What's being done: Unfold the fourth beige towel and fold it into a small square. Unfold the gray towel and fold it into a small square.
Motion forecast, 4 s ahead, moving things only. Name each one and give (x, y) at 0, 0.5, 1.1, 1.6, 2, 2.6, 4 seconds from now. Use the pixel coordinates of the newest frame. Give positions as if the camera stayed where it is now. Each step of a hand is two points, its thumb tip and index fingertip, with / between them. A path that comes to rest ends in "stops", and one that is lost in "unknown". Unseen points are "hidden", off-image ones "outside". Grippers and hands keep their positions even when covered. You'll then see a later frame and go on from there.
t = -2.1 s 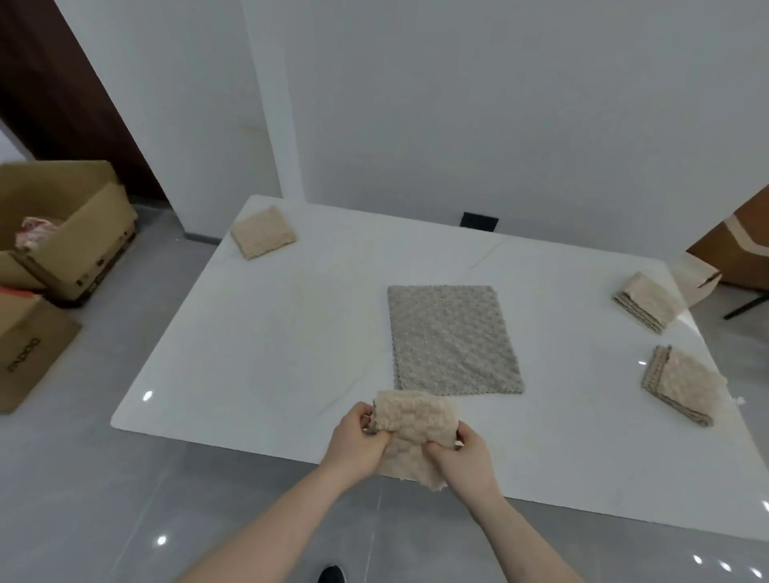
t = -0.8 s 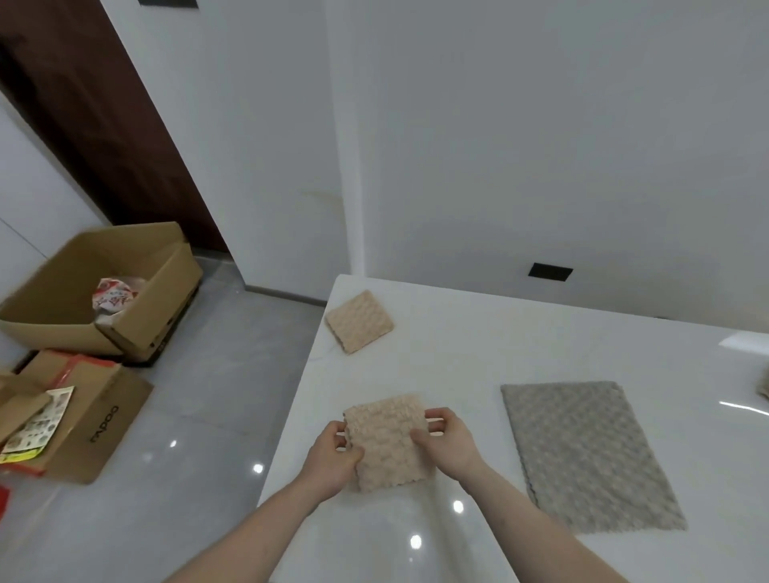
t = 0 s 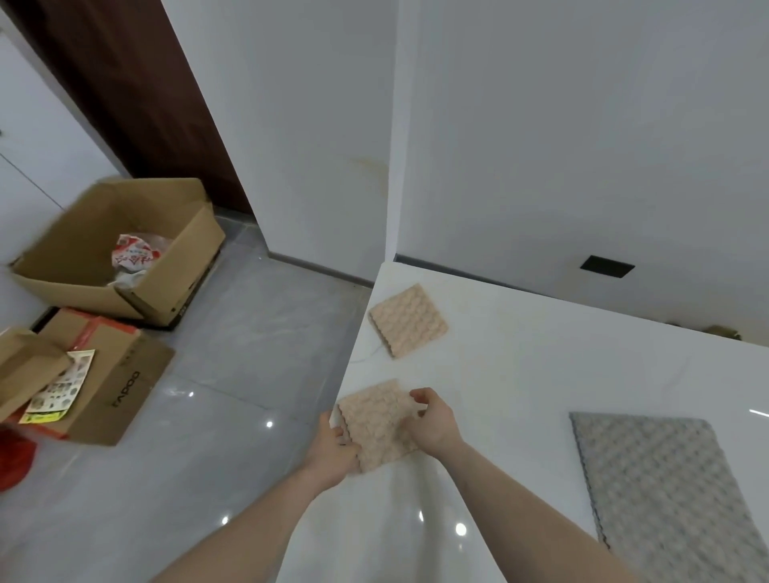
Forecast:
gray towel: (667, 495) (667, 495) (667, 495) (667, 495) (667, 495) (661, 502) (650, 481)
left hand: (356, 451)/(334, 409) (369, 479)/(374, 438) (485, 531)/(496, 481) outside/(653, 578) outside outside outside
right hand: (407, 415)/(410, 398) (418, 454)/(410, 425) (558, 535)/(554, 500) outside outside outside outside

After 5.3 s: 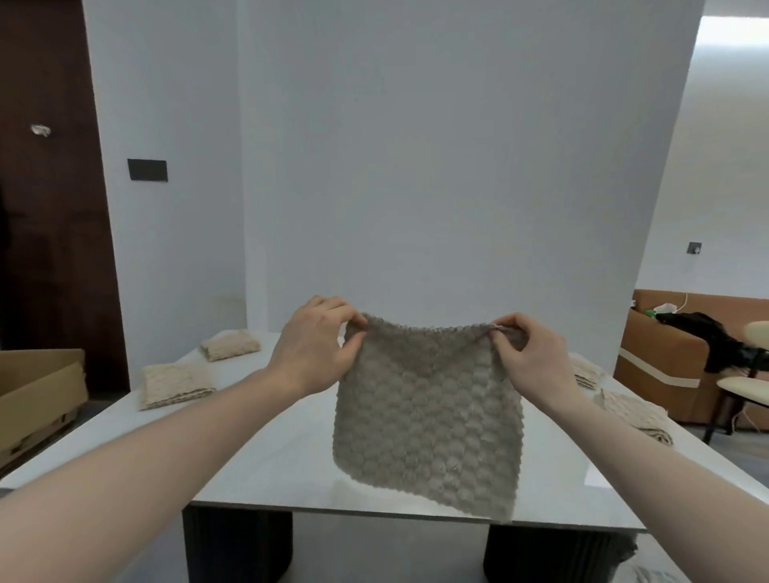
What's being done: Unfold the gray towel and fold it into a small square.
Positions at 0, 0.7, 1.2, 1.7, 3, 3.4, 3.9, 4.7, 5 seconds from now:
gray towel: (429, 415) (418, 461) (419, 461) (420, 452) (420, 469) (420, 466) (416, 458) (406, 460) (404, 459)
left hand: (361, 329)/(364, 330) (352, 376)/(357, 379) (358, 373)/(369, 377) (363, 380)/(369, 373) (365, 462)/(362, 465) (425, 472)/(413, 434) (424, 460)/(405, 427) (365, 448)/(348, 421) (361, 447)/(346, 422)
right hand: (495, 329)/(491, 330) (480, 383)/(474, 384) (476, 384)/(473, 387) (472, 380)/(467, 383) (476, 482)/(479, 489) (443, 468)/(456, 438) (444, 456)/(454, 428) stops

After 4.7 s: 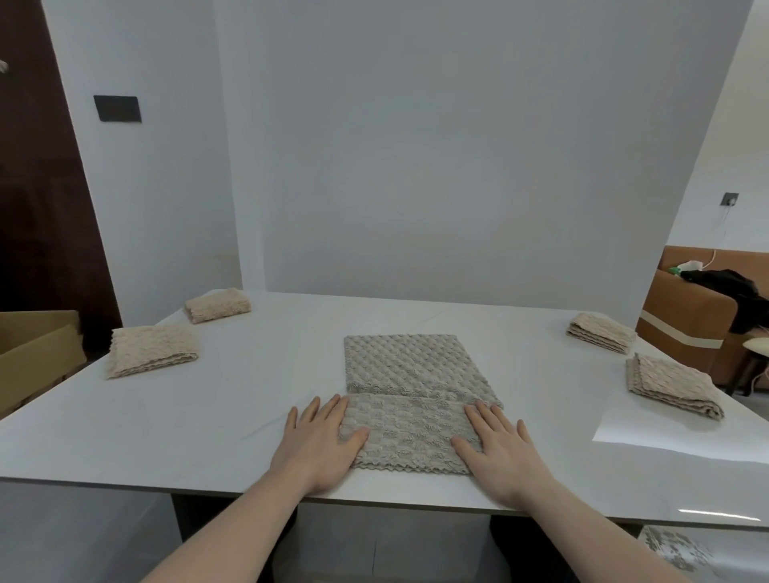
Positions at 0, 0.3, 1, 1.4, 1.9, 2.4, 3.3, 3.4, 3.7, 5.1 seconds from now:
gray towel: (412, 433) (408, 434) (418, 434) (418, 434) (425, 436) (402, 426) (375, 426) (373, 425) (373, 426) (377, 430)
left hand: (364, 423)/(345, 390) (359, 421)/(343, 392) (356, 422)/(342, 393) (355, 423)/(341, 393) (355, 423)/(341, 393) (353, 422)/(343, 391) (356, 416)/(346, 424) (354, 417)/(345, 425) (346, 419)/(336, 433) (348, 410)/(350, 397)
right hand: (456, 433)/(469, 399) (455, 434)/(468, 399) (488, 424)/(502, 413) (487, 427)/(498, 427) (490, 422)/(517, 400) (429, 371)/(451, 346) (394, 427)/(402, 395) (391, 428)/(401, 394) (389, 433)/(396, 399) (407, 416)/(409, 400)

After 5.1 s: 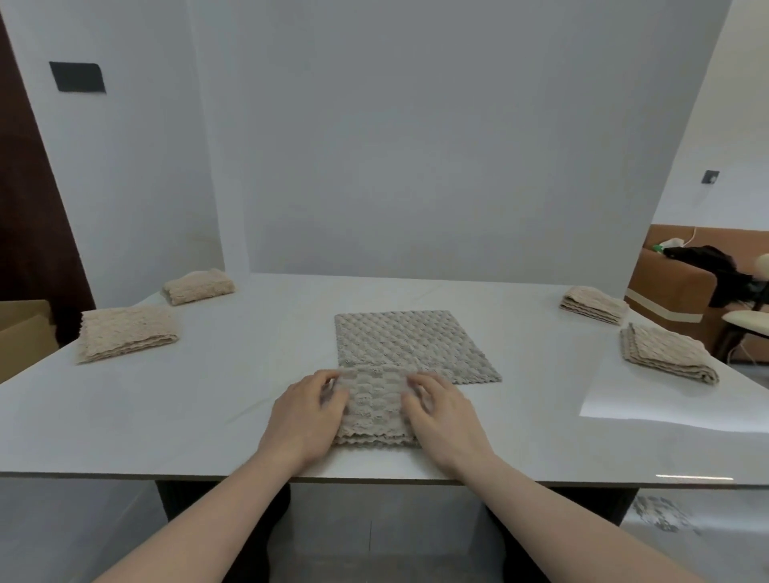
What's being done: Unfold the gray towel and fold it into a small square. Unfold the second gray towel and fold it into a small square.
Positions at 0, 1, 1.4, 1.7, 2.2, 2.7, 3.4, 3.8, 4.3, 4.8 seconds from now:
gray towel: (375, 405) (363, 393) (231, 371) (142, 384) (58, 400) (29, 441) (13, 409) (14, 402) stops
left hand: (343, 386)/(345, 374) (334, 337)/(321, 336) (170, 295)/(158, 304) (55, 316)/(44, 342) outside outside outside outside/(52, 291) (153, 296)/(195, 288) (314, 314)/(331, 316)
right hand: (406, 390)/(407, 374) (397, 349)/(387, 335) (257, 288)/(261, 289) (148, 299)/(161, 300) (55, 310)/(65, 311) outside/(13, 342) outside/(10, 337) (59, 294)/(98, 277) (283, 291)/(296, 275) (437, 312)/(437, 299)

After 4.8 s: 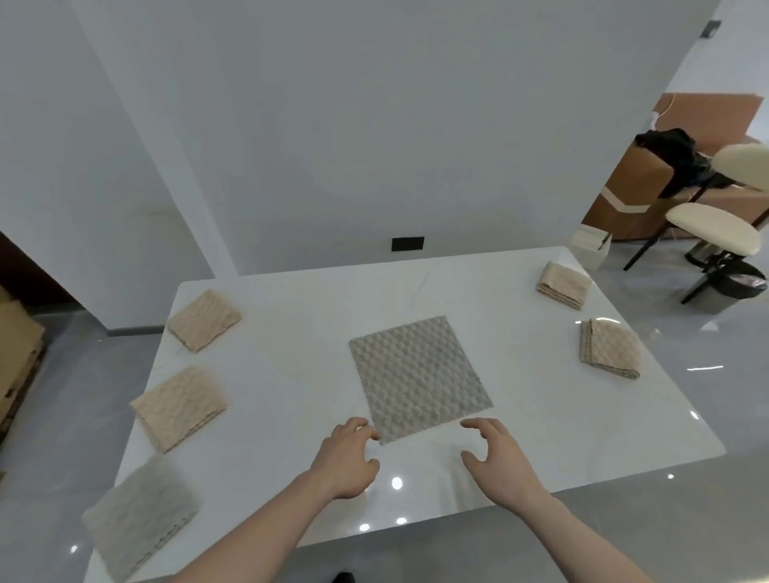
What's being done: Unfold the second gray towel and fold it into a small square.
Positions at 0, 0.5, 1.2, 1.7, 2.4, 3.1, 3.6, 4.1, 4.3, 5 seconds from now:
gray towel: (418, 376) (418, 376) (420, 385) (420, 383) (464, 435) (468, 434) (457, 406) (460, 428) stops
left hand: (374, 458)/(378, 433) (421, 459)/(416, 435) (417, 440)/(419, 423) (406, 440)/(411, 430) (439, 482)/(430, 489) (432, 429)/(425, 435) (417, 394)/(422, 397) (421, 438)/(423, 441) (423, 462)/(426, 464) (427, 480)/(428, 488)
right hand: (466, 455)/(461, 425) (516, 428)/(503, 404) (477, 422)/(472, 416) (485, 418)/(480, 419) (560, 446)/(556, 454) (549, 414)/(549, 422) (532, 381)/(523, 380) (539, 426)/(527, 431) (537, 444)/(525, 453) (535, 466)/(524, 470)

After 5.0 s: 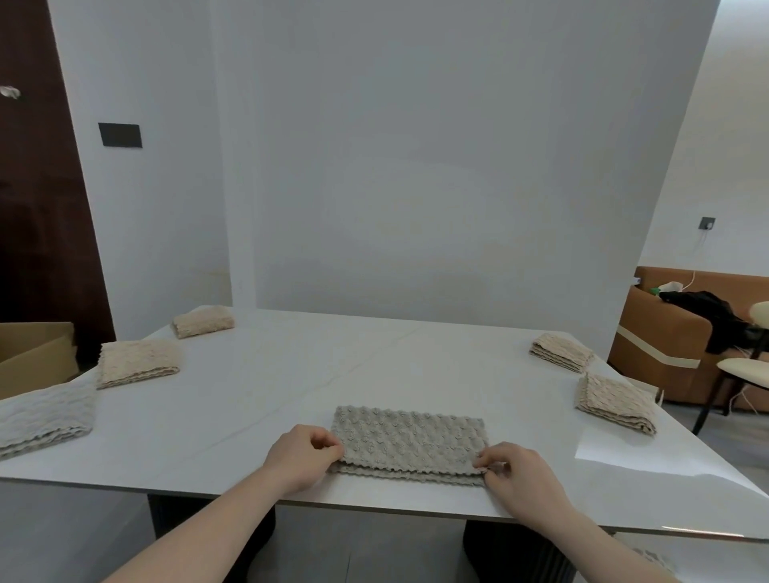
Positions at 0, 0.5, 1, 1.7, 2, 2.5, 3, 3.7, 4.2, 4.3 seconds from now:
gray towel: (408, 442) (412, 446) (411, 447) (413, 447) (413, 448) (425, 446) (432, 459) (419, 457) (396, 452) (387, 451)
left hand: (343, 449)/(342, 458) (342, 464)/(347, 462) (382, 437)/(385, 418) (395, 451)/(374, 415) (373, 454)/(349, 417) (435, 457)/(426, 421) (426, 454)/(420, 421) (349, 434)/(330, 410) stops
right hand: (492, 476)/(474, 475) (490, 483)/(479, 484) (435, 439)/(437, 413) (435, 453)/(450, 420) (457, 460)/(477, 427) (473, 437)/(498, 419) (479, 442)/(494, 423) (488, 438)/(495, 439) (425, 397)/(438, 386) (401, 397)/(415, 384)

